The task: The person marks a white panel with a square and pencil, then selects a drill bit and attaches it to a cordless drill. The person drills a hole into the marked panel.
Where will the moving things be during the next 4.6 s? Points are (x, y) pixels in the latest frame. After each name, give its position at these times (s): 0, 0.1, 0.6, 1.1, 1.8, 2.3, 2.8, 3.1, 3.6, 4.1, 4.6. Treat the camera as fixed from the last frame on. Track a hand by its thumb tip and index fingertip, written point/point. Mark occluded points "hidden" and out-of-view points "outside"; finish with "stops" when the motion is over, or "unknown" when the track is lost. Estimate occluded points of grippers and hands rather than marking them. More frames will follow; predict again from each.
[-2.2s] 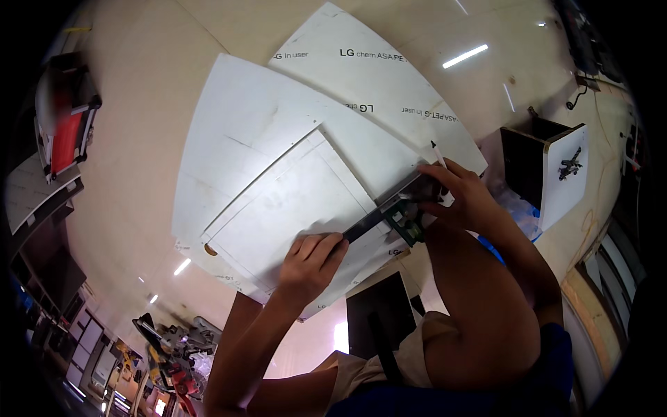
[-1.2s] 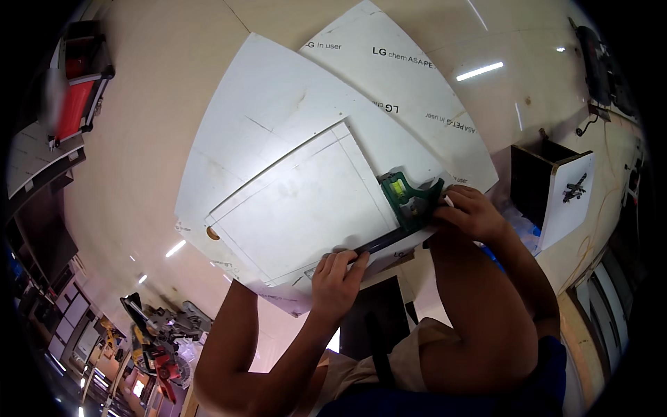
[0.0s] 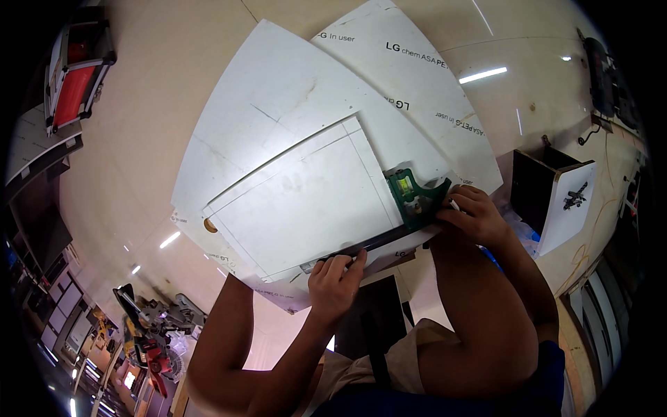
white pencil: (454, 205) (455, 206) (459, 209) (456, 209) (457, 210) (462, 211) (462, 212) (461, 211) (460, 213) (461, 214) (455, 226)
left hand: (357, 266)/(364, 253) (355, 268)/(363, 254) (359, 268)/(365, 256) (356, 266)/(363, 254) (301, 273)/(243, 259) (301, 273)/(243, 258) (301, 272)/(244, 259) (302, 273)/(244, 260) (300, 273)/(244, 259) (301, 273)/(243, 259) (304, 269)/(242, 257)

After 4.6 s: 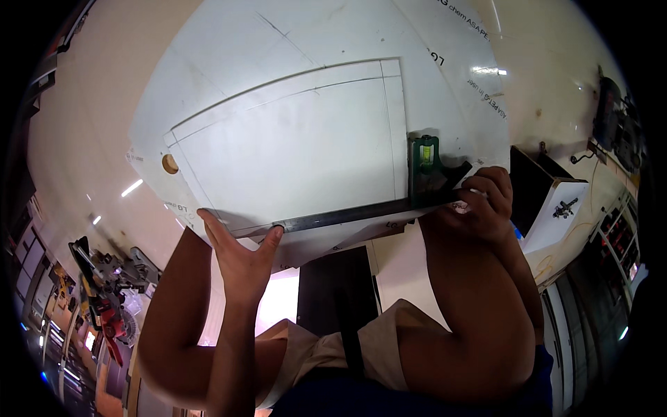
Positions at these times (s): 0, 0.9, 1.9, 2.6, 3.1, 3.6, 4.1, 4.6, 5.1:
green combination square with steel ruler: (412, 201) (411, 204) (410, 203) (409, 204) (410, 206) (406, 210) (406, 197) (415, 192) (406, 171)
white pencil: (461, 206) (449, 189) (434, 186) (431, 185) (442, 195) (436, 190) (436, 173) (456, 186) (491, 176)
left hand: (277, 230)/(204, 209) (277, 235)/(202, 212) (275, 232)/(202, 210) (276, 233)/(205, 211) (273, 235)/(204, 212) (301, 243)/(289, 226) (301, 226)/(286, 210) (312, 234)/(301, 220) (294, 222)/(281, 210)
right hand: (446, 205)/(463, 191) (420, 210)/(424, 179) (415, 207)/(421, 178) (418, 209)/(416, 174) (422, 204)/(429, 188) (431, 203)/(427, 186) (428, 194)/(420, 169) (438, 181)/(442, 170) (448, 192)/(473, 153)

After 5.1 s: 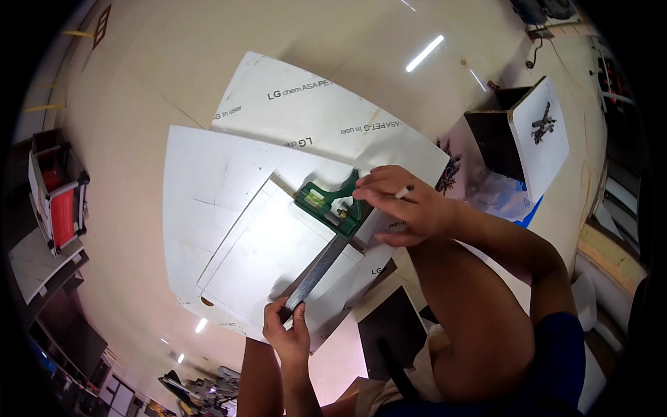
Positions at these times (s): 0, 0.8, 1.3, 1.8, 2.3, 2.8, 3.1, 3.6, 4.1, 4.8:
white pencil: (403, 192) (380, 181) (379, 187) (386, 181) (389, 184) (387, 187) (386, 187) (386, 187) (385, 187) (390, 210)
left hand: (301, 304)/(287, 300) (298, 298)/(285, 296) (298, 298)/(283, 301) (291, 296)/(284, 299) stops
right hand: (382, 228)/(363, 195) (371, 229)/(352, 195) (377, 233)/(356, 206) stops

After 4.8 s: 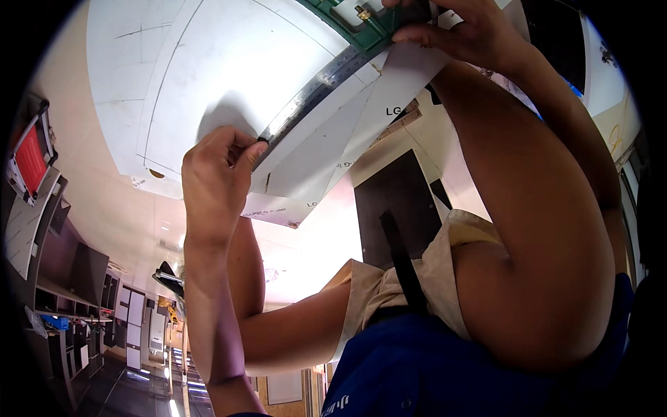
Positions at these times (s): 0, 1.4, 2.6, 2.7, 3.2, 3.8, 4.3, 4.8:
white pencil: (434, 13) (382, 127) (356, 136) (363, 132) (321, 142) (403, 97) (299, 162) (457, 108)
right hand: (405, 37)/outside (387, 136)/(381, 120) (358, 132)/(361, 131) (364, 125)/(370, 127) (344, 149)/(339, 145) (416, 107)/(406, 97) (320, 169)/(314, 163) (440, 100)/(428, 90)

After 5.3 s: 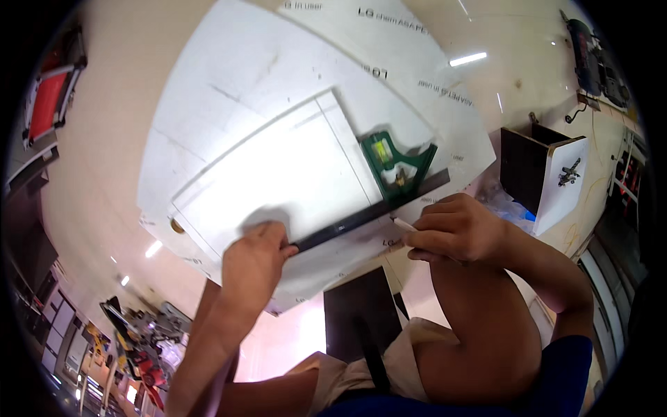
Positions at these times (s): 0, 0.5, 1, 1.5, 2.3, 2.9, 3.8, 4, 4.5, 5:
green combination square with steel ruler: (389, 202) (366, 198) (273, 415) (68, 262) (37, 296) (38, 304) (38, 318) (38, 327) (49, 342) (49, 343)
white pencil: (411, 229) (391, 151) hidden (420, 109) (375, 115) (380, 117) (258, 186) (228, 202) (227, 198) (233, 190)
left hand: (294, 250)/(278, 245) (302, 227)/(282, 209) (254, 389)/(238, 357) (77, 267)/(98, 279) (56, 319)/(74, 329) (57, 327)/(75, 335) (52, 335)/(64, 338) (49, 339)/(61, 343) (58, 352)/(70, 358) (60, 353)/(70, 357)
right hand: (431, 239)/(426, 231) (403, 195)/(387, 147) unknown

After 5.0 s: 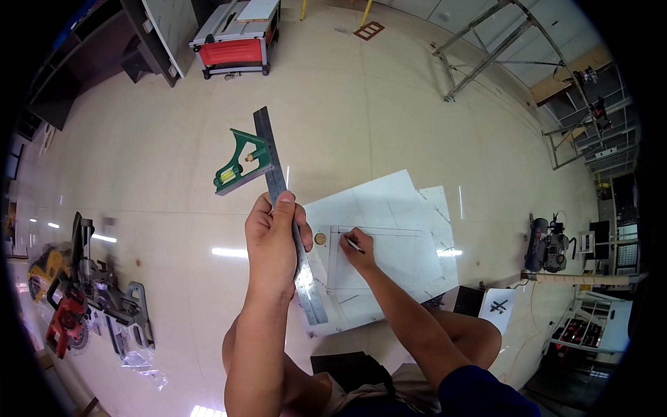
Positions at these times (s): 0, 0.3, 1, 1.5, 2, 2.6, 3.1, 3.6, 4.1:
green combination square with steel ruler: (273, 172) (275, 171) (278, 171) (277, 172) (294, 168) (328, 166) (331, 168) (325, 169) (346, 177)
white pencil: (352, 244) (355, 283) (351, 291) (351, 292) (430, 287) (422, 297) (421, 296) (421, 296) (490, 278)
left hand: (286, 190)/(292, 206) (290, 188)/(294, 202) (291, 186)/(296, 202) (291, 186)/(296, 200) (305, 185)/(312, 197) (335, 182)/(339, 197) (336, 182)/(340, 197) (333, 183)/(337, 198) (354, 198)/(352, 210)
right hand: (342, 237)/(347, 241) (341, 277)/(347, 278) (341, 293)/(349, 290) (341, 292)/(348, 289) (418, 279)/(422, 282) (411, 290)/(413, 292) (410, 289)/(413, 292) (410, 289)/(412, 292) (490, 260)/(479, 249)

